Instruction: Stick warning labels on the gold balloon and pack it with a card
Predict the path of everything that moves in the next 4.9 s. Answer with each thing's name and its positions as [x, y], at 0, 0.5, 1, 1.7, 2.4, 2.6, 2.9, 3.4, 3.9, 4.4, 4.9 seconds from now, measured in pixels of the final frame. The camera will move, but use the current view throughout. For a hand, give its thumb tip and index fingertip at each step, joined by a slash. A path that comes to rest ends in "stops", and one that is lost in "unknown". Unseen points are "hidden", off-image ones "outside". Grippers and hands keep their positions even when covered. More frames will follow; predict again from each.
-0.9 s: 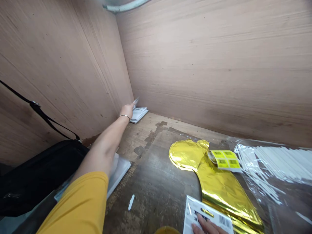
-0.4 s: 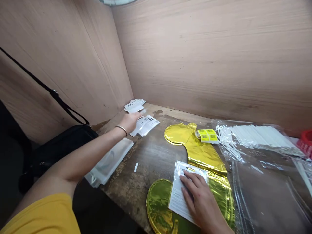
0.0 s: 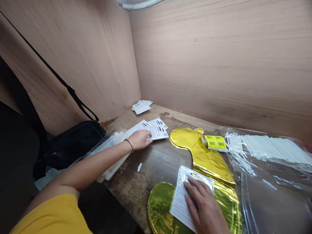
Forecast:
bunch of white balloon packets: [152, 130] [155, 134] [158, 128] [161, 162] [165, 165] [169, 167] [254, 198] [210, 218] [223, 231] [198, 202] [199, 220]
left hand: [152, 140]/[152, 136] [151, 126]/[149, 124] [161, 124]/[157, 121] [155, 173]/[158, 160] [159, 171]/[161, 159] [167, 173]/[168, 163] [183, 178]/[181, 165] [210, 205]/[206, 194] [210, 229]/[207, 205] unknown
right hand: [187, 195]/[184, 183] [186, 194]/[184, 183] [190, 194]/[186, 184] [176, 163]/[178, 152] [174, 160]/[180, 145] [168, 168]/[171, 161] [254, 193]/[255, 186] [218, 210]/[219, 200] outside/[210, 211] [204, 232]/[204, 204] [208, 216]/[199, 200]

